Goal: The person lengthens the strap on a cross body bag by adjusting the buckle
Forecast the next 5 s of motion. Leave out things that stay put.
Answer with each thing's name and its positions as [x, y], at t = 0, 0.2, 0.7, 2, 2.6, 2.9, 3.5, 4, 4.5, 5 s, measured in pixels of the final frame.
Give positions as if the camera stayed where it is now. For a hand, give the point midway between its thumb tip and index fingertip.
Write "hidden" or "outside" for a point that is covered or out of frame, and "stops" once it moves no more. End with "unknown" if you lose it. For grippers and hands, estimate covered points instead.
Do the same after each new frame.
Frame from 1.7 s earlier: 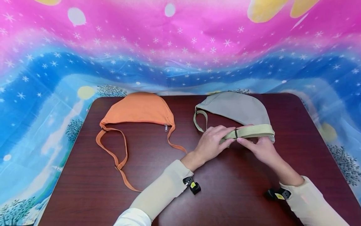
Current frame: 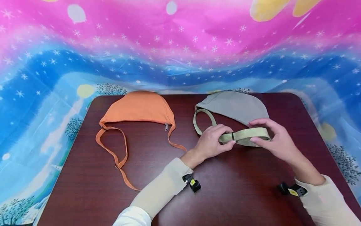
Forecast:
left hand: [236, 138] [236, 139] [235, 139] [228, 134] [227, 134] stops
right hand: [253, 132] [250, 135] [246, 138] [263, 136] [265, 136] [272, 124] [241, 136] [240, 138] [242, 136] [251, 137]

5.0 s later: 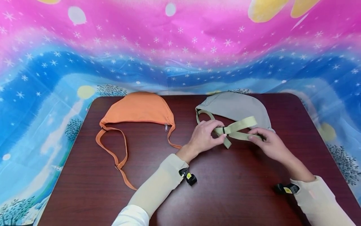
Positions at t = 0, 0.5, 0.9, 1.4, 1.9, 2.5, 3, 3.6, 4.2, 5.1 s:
left hand: [227, 132] [226, 131] [225, 133] [226, 130] [224, 127] [221, 126] [221, 126] [221, 127] [223, 129] [228, 131]
right hand: [251, 137] [261, 138] [269, 139] [267, 140] [277, 141] [292, 141] [297, 142] [299, 143] [283, 144] [240, 133]

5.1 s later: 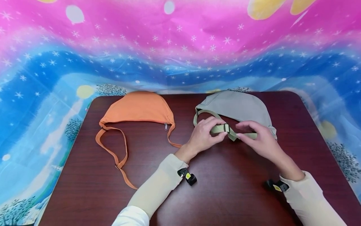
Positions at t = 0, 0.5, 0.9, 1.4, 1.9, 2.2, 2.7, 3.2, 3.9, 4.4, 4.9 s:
right hand: [240, 131] [233, 130] [233, 130] [235, 130] [234, 129] [235, 128] [235, 128] [233, 128] [232, 129] [230, 130] [232, 128]

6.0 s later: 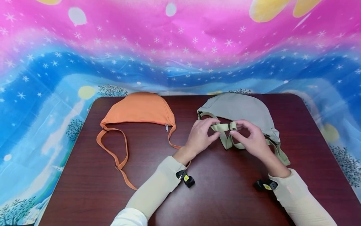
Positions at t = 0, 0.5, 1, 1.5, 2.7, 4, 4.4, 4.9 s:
left hand: [222, 128] [224, 128] [222, 127] [220, 127] stops
right hand: [233, 128] [232, 129] [227, 129] [228, 128] [224, 126] stops

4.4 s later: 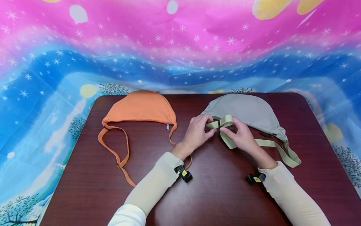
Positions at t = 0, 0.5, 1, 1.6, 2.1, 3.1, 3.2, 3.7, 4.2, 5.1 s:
right hand: [223, 126] [223, 125] [222, 124] [219, 125] [219, 125] [219, 127] [219, 127] [224, 131] [231, 130] [252, 139]

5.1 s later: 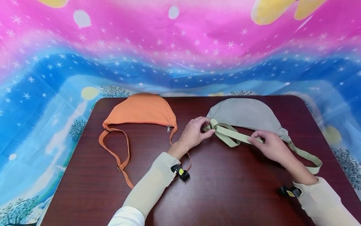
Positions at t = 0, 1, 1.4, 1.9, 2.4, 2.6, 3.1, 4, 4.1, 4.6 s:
left hand: [215, 128] [214, 127] [214, 128] [213, 128] [213, 133] [211, 137] [209, 141] [209, 131] [206, 124] [207, 121]
right hand: [252, 141] [267, 147] [268, 149] [264, 149] [258, 160] [257, 169] [261, 177] [257, 179] [256, 179] [249, 175]

